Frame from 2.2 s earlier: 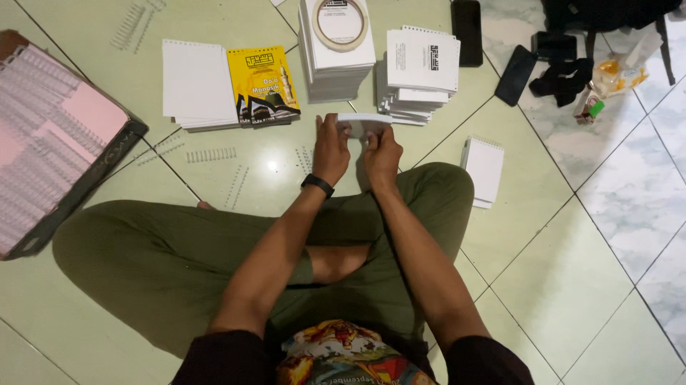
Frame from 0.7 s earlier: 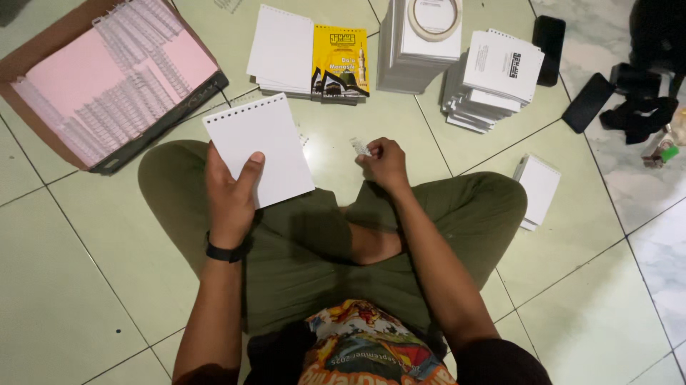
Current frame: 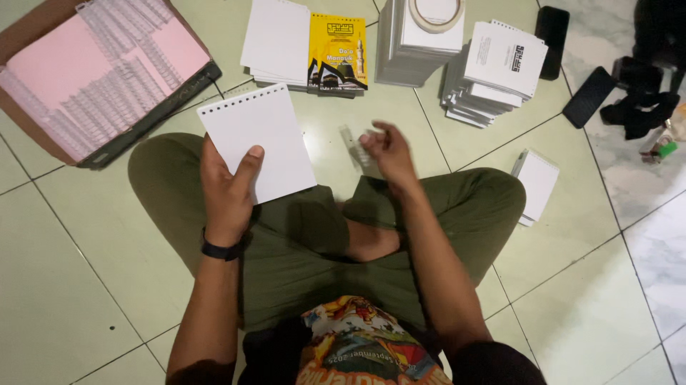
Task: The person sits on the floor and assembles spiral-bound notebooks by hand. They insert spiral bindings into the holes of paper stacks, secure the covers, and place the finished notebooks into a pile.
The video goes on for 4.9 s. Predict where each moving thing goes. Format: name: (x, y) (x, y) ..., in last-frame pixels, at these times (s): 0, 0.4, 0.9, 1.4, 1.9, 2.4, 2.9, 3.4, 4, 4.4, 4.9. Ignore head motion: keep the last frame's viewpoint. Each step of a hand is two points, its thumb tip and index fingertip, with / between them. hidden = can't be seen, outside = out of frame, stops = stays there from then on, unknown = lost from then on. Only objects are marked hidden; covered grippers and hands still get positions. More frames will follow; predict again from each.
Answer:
white hole-punched paper stack: (258, 144) (253, 142) (276, 164) (374, 199) (405, 235) (412, 240) (418, 253) (410, 250) (413, 251) (412, 257) (424, 251)
white wire spiral binding: (361, 152) (358, 118) (357, 126) (499, 174) (421, 192) (438, 205) (445, 216) (439, 212) (444, 221) (446, 226) (468, 243)
white wire spiral binding: (349, 141) (340, 120) stops
left hand: (254, 149)/(241, 127) (250, 149)/(235, 125) (275, 165)/(260, 144) (377, 197)/(346, 159) (409, 230)/(401, 215) (400, 244)/(400, 227) (402, 253)/(399, 212) (399, 253)/(390, 209) (396, 257)/(400, 233) (395, 261)/(398, 246) (402, 262)/(430, 226)
right hand: (359, 136)/(373, 124) (381, 135)/(383, 130) (366, 129)/(370, 119) (505, 176)/(539, 125) (420, 198)/(421, 178) (427, 217)/(432, 193) (430, 243)/(426, 199) (414, 217)/(416, 203) (424, 230)/(418, 223) (426, 236)/(424, 225) (442, 246)/(444, 234)

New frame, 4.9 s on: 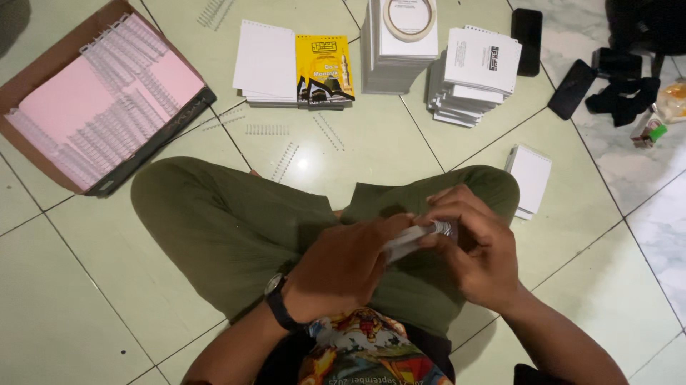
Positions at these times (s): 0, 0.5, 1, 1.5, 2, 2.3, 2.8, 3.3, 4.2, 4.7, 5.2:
white hole-punched paper stack: (405, 242) (374, 227) (382, 230) (379, 224) (385, 232) (376, 227) (408, 244) (409, 246) (393, 127) (394, 132) (413, 169)
white wire spiral binding: (444, 229) (452, 224) (462, 230) (458, 233) (461, 241) (450, 248) (444, 251) (437, 256) (395, 119) (396, 125) (423, 160)
left hand: (387, 255)/(411, 218) (397, 246)/(426, 250) (407, 256)/(440, 258) (411, 256)/(442, 255) (412, 254)/(438, 253) (403, 244)/(428, 247) (408, 254)/(428, 237) (394, 248)/(417, 241) (374, 132)/(374, 117) (378, 128)/(380, 117) (400, 175)/(400, 155)
right hand: (421, 234)/(421, 223) (468, 295)/(443, 258) (454, 275)/(455, 272) (464, 277)/(453, 262) (462, 295)/(451, 261) (446, 279)/(446, 260) (441, 245)/(443, 243) (428, 262)/(432, 242) (390, 141)/(399, 139) (388, 143)/(395, 142) (390, 193)/(402, 170)

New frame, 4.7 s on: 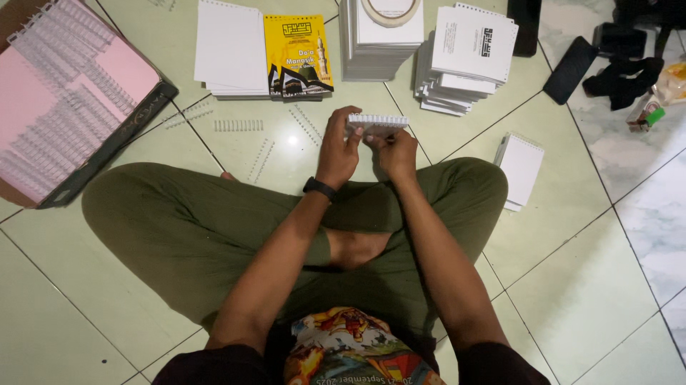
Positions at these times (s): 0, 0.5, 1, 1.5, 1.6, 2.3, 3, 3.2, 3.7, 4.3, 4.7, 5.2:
white hole-punched paper stack: (376, 126) (393, 180) (369, 267) (373, 298) (374, 298) (365, 290) (366, 292) (370, 293) (367, 283) (363, 294) (353, 290) (348, 288)
white wire spiral binding: (377, 119) (403, 170) (426, 294) (448, 347) (448, 348) (437, 336) (433, 339) (433, 339) (432, 321) (432, 329) (428, 342) (423, 340)
left hand: (357, 125)/(359, 112) (374, 197)/(376, 169) (375, 300)/(403, 271) (379, 369)/(410, 317) (383, 371)/(410, 319) (385, 340)/(404, 312) (390, 333)/(401, 312) (391, 325)/(405, 305) (387, 318)/(399, 300) (384, 319)/(395, 305) (383, 336)/(394, 313) (382, 323)/(391, 307)
right hand: (370, 136)/(378, 134) (370, 201)/(383, 175) (433, 280)/(428, 262) (449, 374)/(443, 324) (448, 376)/(442, 321) (436, 347)/(429, 320) (440, 352)/(420, 331) outside/(423, 324) (426, 321)/(422, 320) (401, 348)/(450, 329) (415, 357)/(419, 334) (409, 366)/(414, 344)

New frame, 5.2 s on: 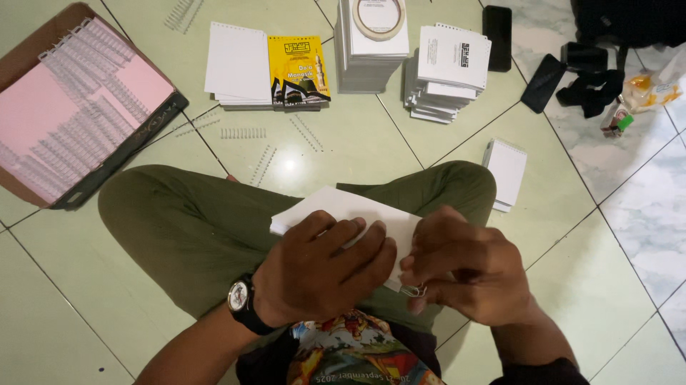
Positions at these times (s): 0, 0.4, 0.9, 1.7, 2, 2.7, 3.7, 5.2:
white hole-punched paper stack: (352, 233) (353, 246) (377, 253) (387, 261) (385, 257) (389, 255) (398, 255) (374, 264)
white wire spiral binding: (420, 278) (412, 282) (411, 258) (411, 270) (411, 264) (413, 259) (436, 255) (409, 231)
left hand: (382, 257)/(390, 246) (376, 255)/(388, 251) (366, 243)/(387, 245) (358, 256)/(395, 249) (365, 249)/(395, 246) (358, 250)/(396, 244) (378, 250)/(396, 249) (370, 249)/(372, 235)
right hand: (409, 303)/(412, 281) (421, 285)/(412, 283) (426, 281)/(424, 259) (419, 283)/(418, 255) (398, 272)/(413, 246) (414, 264)/(410, 249) (406, 259)/(418, 252) (409, 248)/(418, 246)

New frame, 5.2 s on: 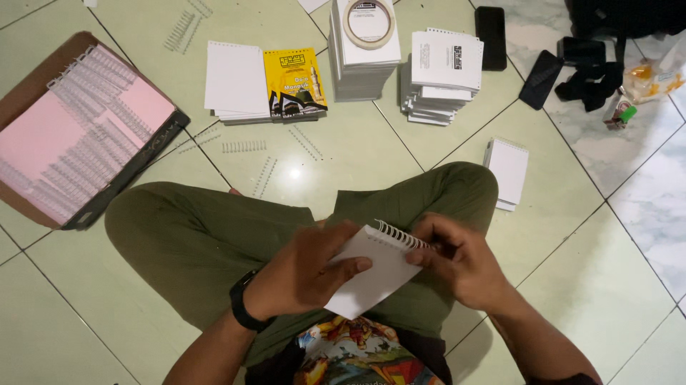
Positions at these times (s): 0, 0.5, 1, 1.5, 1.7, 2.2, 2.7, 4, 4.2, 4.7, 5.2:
white hole-punched paper stack: (372, 272) (370, 279) (378, 275) (374, 273) (375, 281) (377, 282) (376, 281) (397, 265) (384, 254) (367, 253) (371, 258)
white wire spiral binding: (405, 237) (404, 237) (410, 248) (410, 248) (410, 248) (413, 247) (410, 244) (433, 254) (432, 260) (448, 254) (443, 263)
left hand: (366, 258)/(368, 243) (375, 274)/(365, 251) (381, 271)/(386, 255) (376, 268)/(376, 257) (383, 273)/(378, 267) (388, 275)/(380, 266) (386, 273)/(380, 264) (382, 278)/(389, 264) (398, 262)/(404, 246) (419, 281)/(421, 251) (409, 275)/(415, 253)
right hand: (407, 255)/(415, 253) (416, 254)/(429, 254) (416, 255)/(418, 252) (407, 254)/(401, 239) (415, 252)/(412, 254) (415, 247)/(415, 248) (403, 247)/(402, 243) (416, 253)/(413, 251) (436, 260)/(427, 264) (443, 288)/(442, 280) (429, 285)/(434, 268)

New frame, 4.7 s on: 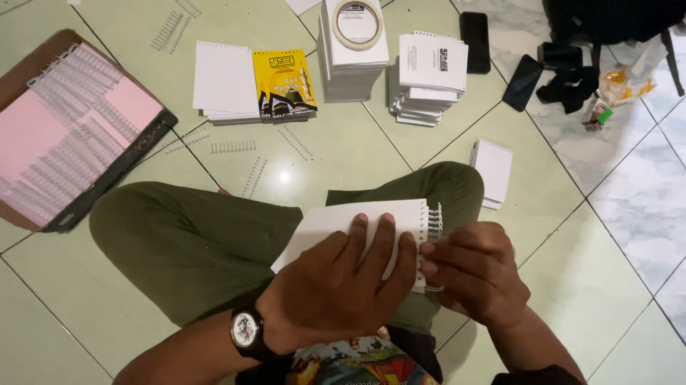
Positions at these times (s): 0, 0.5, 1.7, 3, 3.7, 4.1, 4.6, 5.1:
white hole-punched paper stack: (356, 244) (360, 250) (377, 252) (360, 265) (356, 260) stops
white wire spiral binding: (434, 244) (430, 254) (416, 257) (402, 284) (420, 307) (411, 297) (408, 283) (405, 275)
left hand: (406, 268)/(408, 240) (397, 263)/(402, 242) (363, 260)/(391, 243) (368, 273)/(380, 260) (392, 313)/(404, 281) (392, 299)/(399, 269) (383, 271)/(394, 251) (379, 274)/(388, 249)
right hand: (430, 277)/(429, 268) (417, 276)/(421, 258) (411, 257)/(414, 226) (427, 251)/(429, 252) (434, 278)/(426, 268) (418, 281)/(419, 262) (411, 285)/(399, 247) (407, 273)/(399, 253)

